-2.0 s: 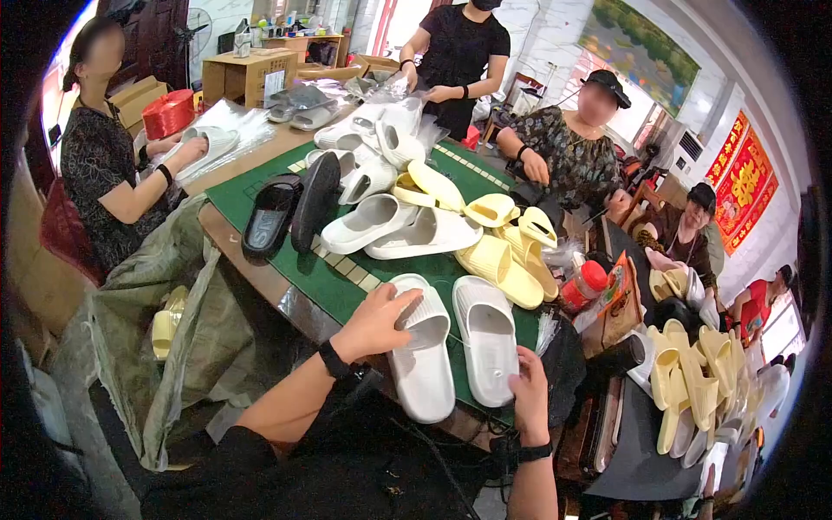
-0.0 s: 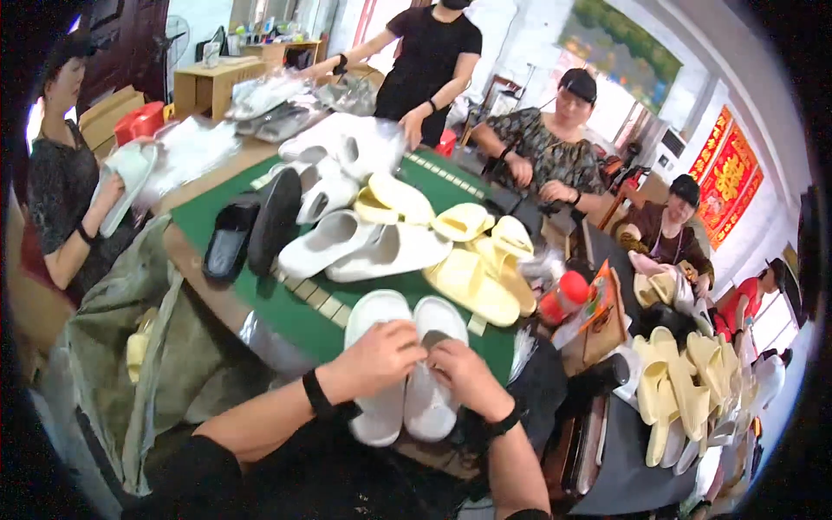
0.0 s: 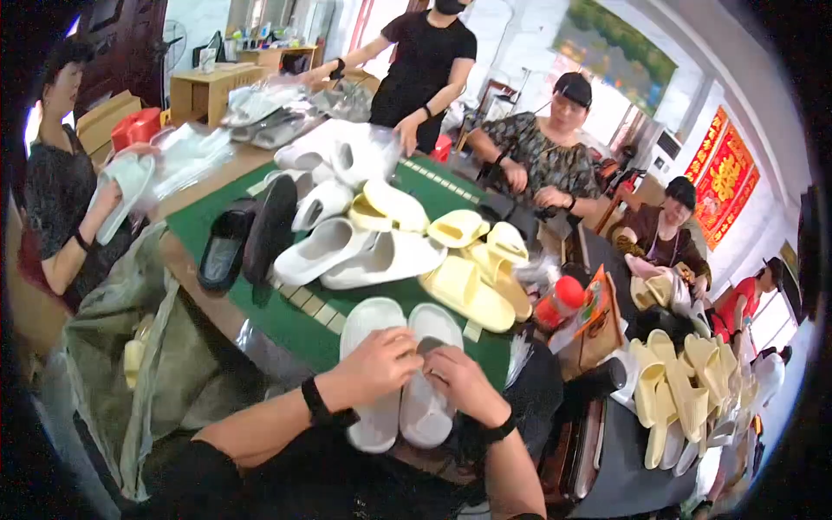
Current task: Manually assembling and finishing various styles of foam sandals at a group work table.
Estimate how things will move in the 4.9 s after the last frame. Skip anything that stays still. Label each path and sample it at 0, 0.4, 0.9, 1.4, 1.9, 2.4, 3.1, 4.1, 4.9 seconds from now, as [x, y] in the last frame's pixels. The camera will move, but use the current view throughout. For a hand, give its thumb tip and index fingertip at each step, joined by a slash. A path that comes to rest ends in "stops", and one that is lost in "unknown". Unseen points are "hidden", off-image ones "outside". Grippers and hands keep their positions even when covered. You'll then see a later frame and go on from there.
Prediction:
left hand: [411, 373]/[421, 361] [424, 371]/[424, 364] [421, 377]/[421, 372] [419, 379]/[424, 375] [420, 374]/[427, 369] [419, 379]/[424, 377] [422, 383]/[430, 377] [420, 379]/[423, 378] [421, 376]/[424, 371]
right hand: [436, 375]/[434, 366] [443, 372]/[445, 362] [439, 377]/[442, 369] [437, 380]/[442, 371] [442, 375]/[446, 366] [438, 382]/[442, 373] [488, 358]/[513, 322] [437, 378]/[441, 371] [444, 373]/[449, 368]

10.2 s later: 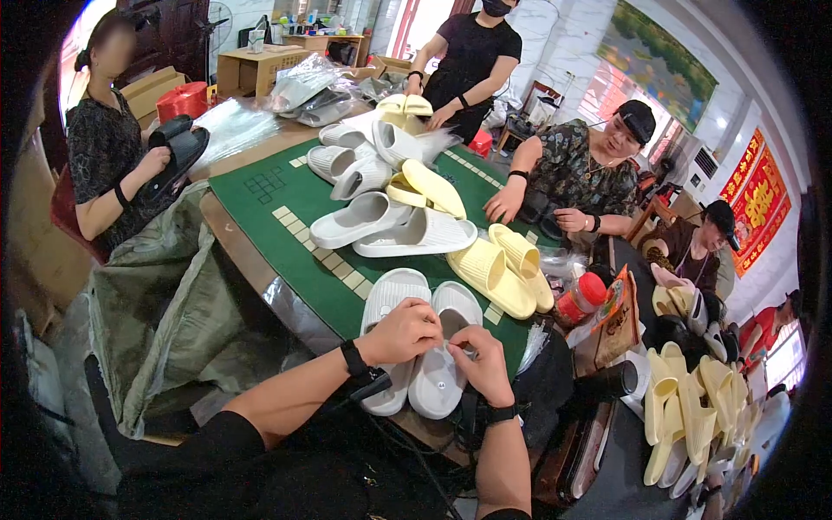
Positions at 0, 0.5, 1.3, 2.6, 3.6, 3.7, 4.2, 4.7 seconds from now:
light gray foam sandal: [393, 341] [393, 341] [393, 341] [393, 341] [391, 342] [392, 342] [348, 321] [282, 248]
light gray foam sandal: [445, 350] [445, 350] [445, 350] [445, 350] [447, 350] [448, 351] [410, 327] [318, 204]
left hand: [436, 345]/[436, 344] [436, 344]/[437, 342] [438, 341]/[439, 340] [435, 343]/[435, 342] [446, 339]/[459, 306] [446, 338]/[462, 304] [394, 292]/[423, 269] [297, 194]/[299, 177]
right hand: [450, 348]/[456, 342] [451, 347]/[457, 340] [453, 348]/[457, 341] [450, 347]/[455, 341] [485, 326]/[486, 326] [500, 320]/[495, 324] [508, 316]/[498, 322] [482, 320]/[477, 325]

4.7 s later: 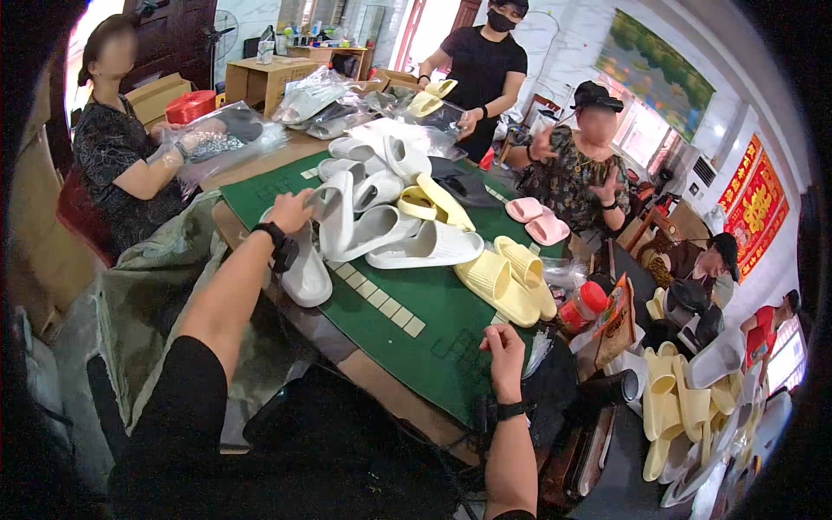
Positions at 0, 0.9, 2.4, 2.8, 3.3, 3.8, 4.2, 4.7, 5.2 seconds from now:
light gray foam sandal: [296, 257] [298, 249] [212, 144] stops
light gray foam sandal: hidden hidden [731, 429] [737, 444] hidden [780, 244] [557, 262] [346, 315] [382, 346]
light gray foam sandal: hidden hidden hidden hidden hidden [641, 317] [359, 296] [397, 319] [426, 350]
left hand: [312, 206]/[314, 189] [328, 299]/[320, 262] [381, 357]/[388, 345] [387, 360]/[391, 350] [392, 358]/[395, 349] [390, 365]/[394, 352] [364, 318]/[371, 299] [307, 287]/[322, 281] [360, 342]/[361, 297]
right hand: [492, 329]/[487, 333] [477, 338]/[474, 342] [701, 454]/[730, 453] [725, 461]/[733, 458] unknown

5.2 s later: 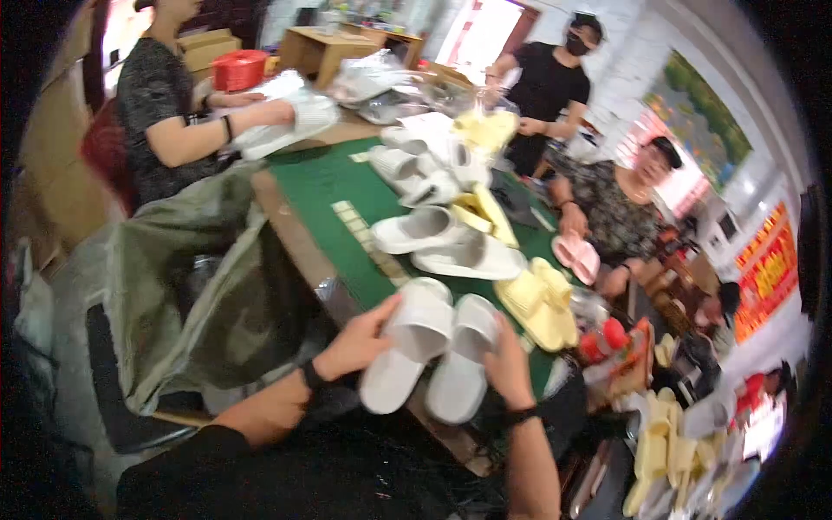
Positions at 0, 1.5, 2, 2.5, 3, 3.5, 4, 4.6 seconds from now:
light gray foam sandal: [408, 344] [431, 338] stops
light gray foam sandal: [463, 359] [487, 370] stops
left hand: [387, 337]/[395, 292] [448, 343]/[448, 340] [453, 343]/[450, 344] [453, 349]/[449, 349] [457, 350]/[454, 347] [452, 353]/[451, 352] [451, 354]/[448, 354] [456, 352]/[452, 348]
right hand: [482, 357]/[495, 314] [460, 362]/[464, 354] [474, 351]/[478, 352] [473, 352]/[475, 353] [478, 352]/[479, 350] [471, 354]/[472, 351] [469, 355]/[470, 352] [474, 349]/[474, 353]

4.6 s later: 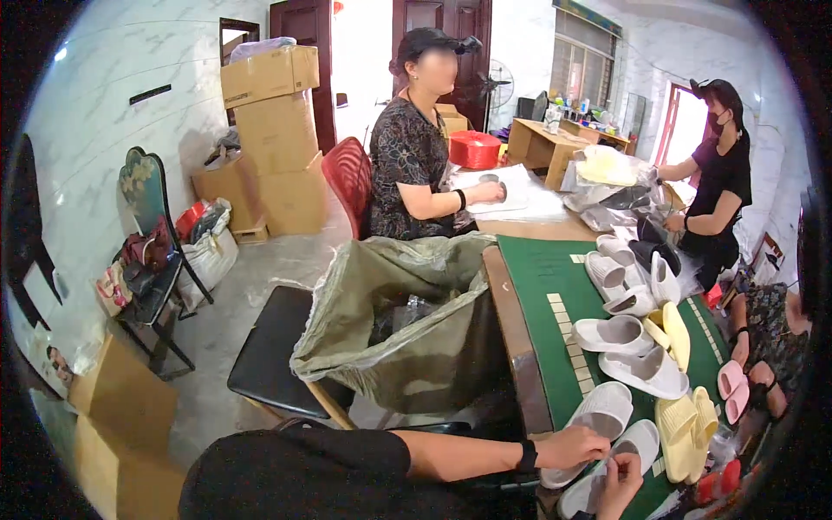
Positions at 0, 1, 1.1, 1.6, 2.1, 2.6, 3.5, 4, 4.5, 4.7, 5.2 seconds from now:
right hand: [615, 457]/[613, 462] [601, 461]/[606, 459] stops

